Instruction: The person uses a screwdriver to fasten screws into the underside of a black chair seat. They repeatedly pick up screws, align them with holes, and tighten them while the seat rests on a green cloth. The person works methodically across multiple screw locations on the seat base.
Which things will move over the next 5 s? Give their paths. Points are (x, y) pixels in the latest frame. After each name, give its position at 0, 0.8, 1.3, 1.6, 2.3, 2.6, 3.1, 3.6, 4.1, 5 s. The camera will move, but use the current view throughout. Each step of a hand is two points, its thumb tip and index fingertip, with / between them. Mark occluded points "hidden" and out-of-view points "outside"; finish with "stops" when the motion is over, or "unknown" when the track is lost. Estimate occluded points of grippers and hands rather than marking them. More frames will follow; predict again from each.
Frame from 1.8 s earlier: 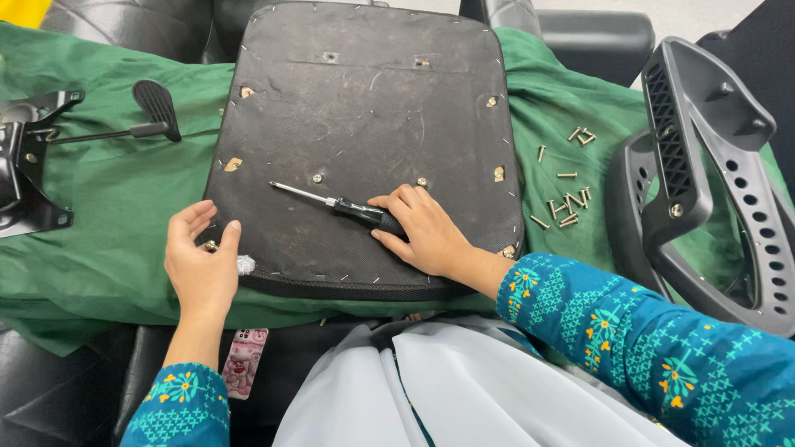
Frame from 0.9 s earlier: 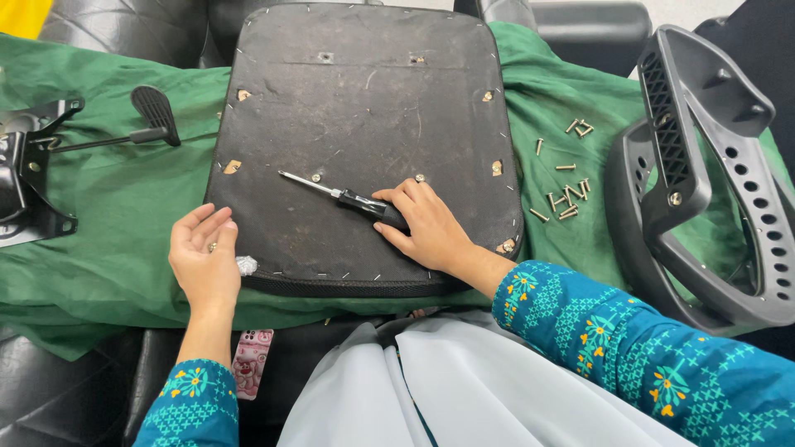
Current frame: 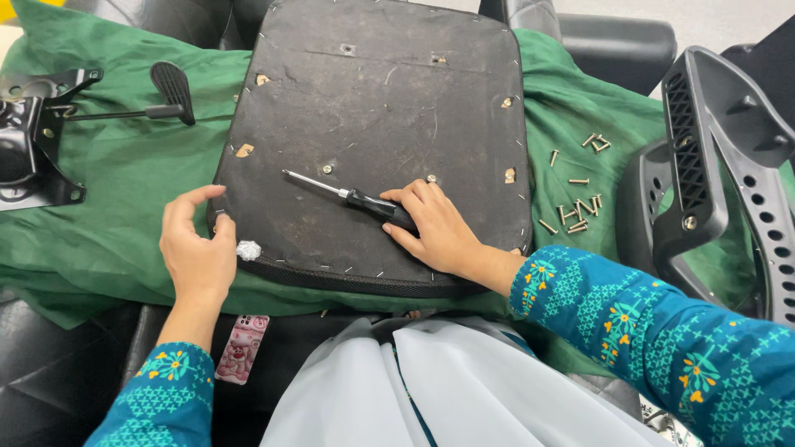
silver screw: (220, 214) (220, 230) (223, 227) (223, 227) (215, 228) (215, 226) (217, 228) (219, 229) (220, 232) hidden
left hand: (220, 214)/(216, 190) (244, 212)/(219, 193) (216, 214)/(182, 206) (220, 216)/(184, 198) (233, 223)/(209, 206) (224, 228)/(202, 221) (227, 224)/(216, 208) (238, 220)/(205, 200) (226, 232)/(212, 218) (216, 211)/(206, 210)

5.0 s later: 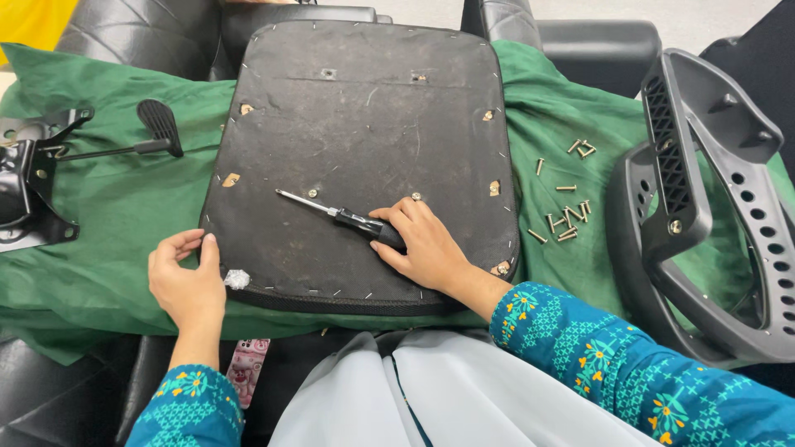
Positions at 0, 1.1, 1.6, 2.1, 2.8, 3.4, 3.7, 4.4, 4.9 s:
black-handled screwdriver: (342, 215) (337, 210) (337, 210) (338, 210) (337, 206) (222, 217) (205, 219) (149, 202) (107, 210)
left hand: (209, 235)/(199, 234) (208, 250)/(187, 239) (206, 254)/(198, 242) (212, 239)/(195, 243) (213, 249)/(200, 242) (215, 248)/(206, 242) (217, 248)/(207, 241) (220, 245)/(211, 244) (224, 252)/(217, 248)
right hand: (376, 247)/(373, 217) (371, 242)/(370, 212) (372, 242)/(371, 211) (372, 241)/(371, 211) (371, 237)/(370, 207) (222, 212)/(223, 176) (198, 221)/(196, 183) (116, 226)/(108, 182) (75, 228)/(39, 209)

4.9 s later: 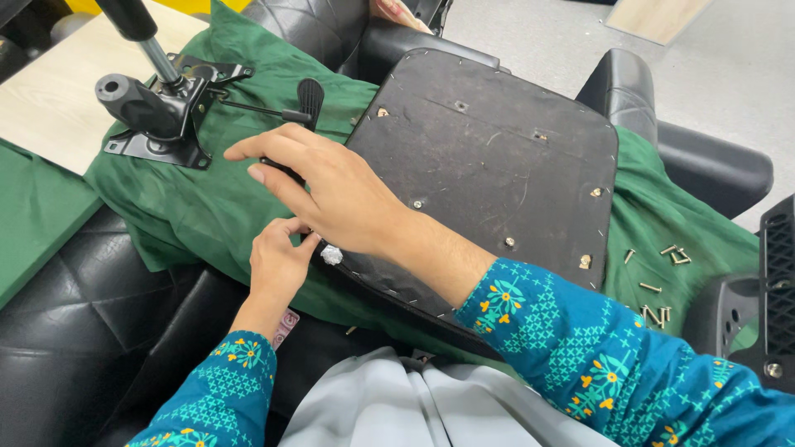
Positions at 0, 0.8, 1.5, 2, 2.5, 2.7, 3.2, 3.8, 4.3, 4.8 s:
black-handled screwdriver: (283, 170) (273, 171) (293, 188) (297, 195) (291, 187) (279, 187) stops
right hand: (261, 176)/(238, 153) (281, 165)/(249, 140) (271, 162)/(244, 135) (276, 170)/(258, 149) (271, 167)/(260, 138) (281, 161)/(252, 124) (286, 172)/(257, 134) (273, 181)/(259, 152) (283, 169)/(252, 127) (288, 172)/(255, 124)

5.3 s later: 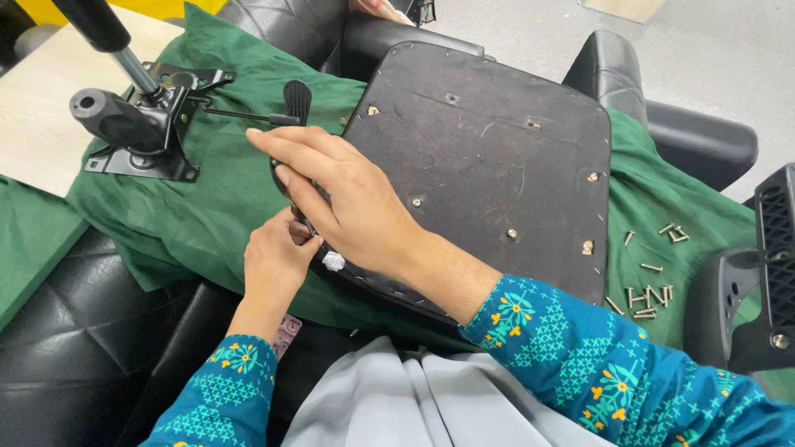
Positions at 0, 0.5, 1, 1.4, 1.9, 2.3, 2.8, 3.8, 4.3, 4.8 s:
black-handled screwdriver: (288, 192) (287, 190) (295, 197) (306, 189) (304, 194) (300, 205) (312, 199) (299, 210) (304, 206) (306, 206)
right hand: (282, 176)/(253, 138) (295, 182)/(260, 142) (303, 182)/(268, 139) (287, 191)/(270, 170) (287, 188)/(264, 169) (274, 196)/(249, 171) (276, 199)/(304, 190) (279, 205)/(277, 188) (293, 210)/(272, 176) (307, 215)/(286, 159)

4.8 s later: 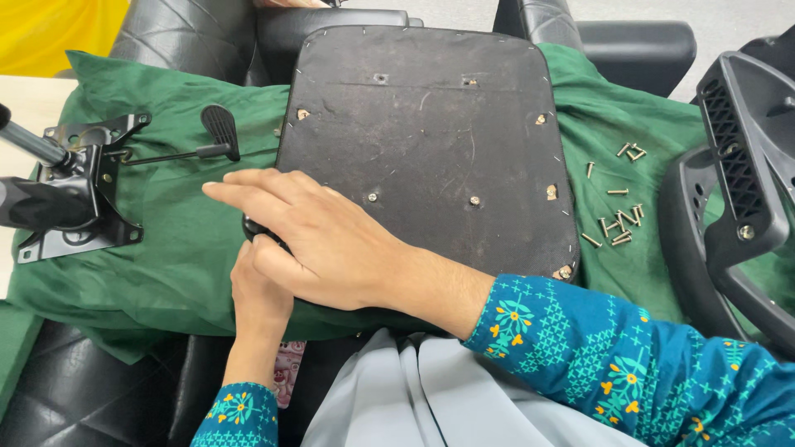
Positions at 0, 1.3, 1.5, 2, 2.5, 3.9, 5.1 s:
black-handled screwdriver: (255, 228) (275, 222) (274, 216) (291, 222) (360, 199) (374, 174) (531, 211)
silver screw: hidden hidden hidden (277, 265) hidden (255, 225) (255, 225)
left hand: (287, 243)/(279, 240) (291, 254)/(285, 238) (287, 253)/(277, 241) (284, 260)/(280, 230) (278, 260)/(249, 243) (385, 226)/(350, 190) (444, 224)/(407, 185)
right hand: (259, 236)/(215, 186) (253, 235)/(250, 202) (264, 231)/(242, 193) (265, 215)/(284, 193) (406, 195)/(399, 191) (419, 187)/(404, 177) (525, 229)/(537, 218)

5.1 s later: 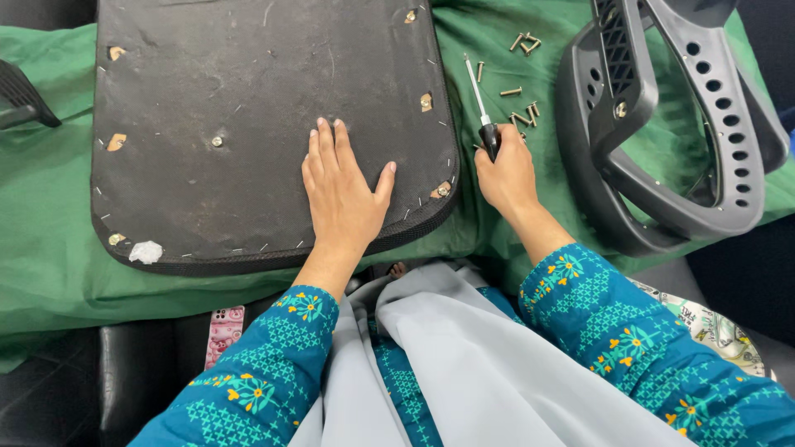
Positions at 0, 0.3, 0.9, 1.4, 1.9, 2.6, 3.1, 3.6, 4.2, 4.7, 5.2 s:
black-handled screwdriver: (487, 128) (484, 133) (468, 82) (371, 114) (343, 131) (313, 170) (309, 168) (314, 169) (266, 117) (66, 88) outside
silver screw: hidden hidden (442, 103) (352, 157) (219, 223) (65, 182) (18, 209) (6, 210) outside outside outside
left hand: (391, 168)/(335, 125) (392, 170)/(338, 125) (393, 172)/(341, 120) (365, 170)/(361, 145) (267, 159)/(256, 158) (124, 145)/(110, 133) (126, 152)/(115, 141) (127, 149)/(116, 144) (127, 142)/(121, 140) (124, 136)/(122, 148) (122, 137)/(116, 143)
right hand: (482, 150)/(494, 135) (484, 158)/(494, 138) (447, 112)/(462, 90) (368, 153)/(373, 126) (333, 156)/(334, 144) (315, 192)/(317, 182) (313, 190)/(317, 185) (317, 188)/(318, 184) (275, 153)/(258, 93) (72, 108)/outside (13, 104)/outside

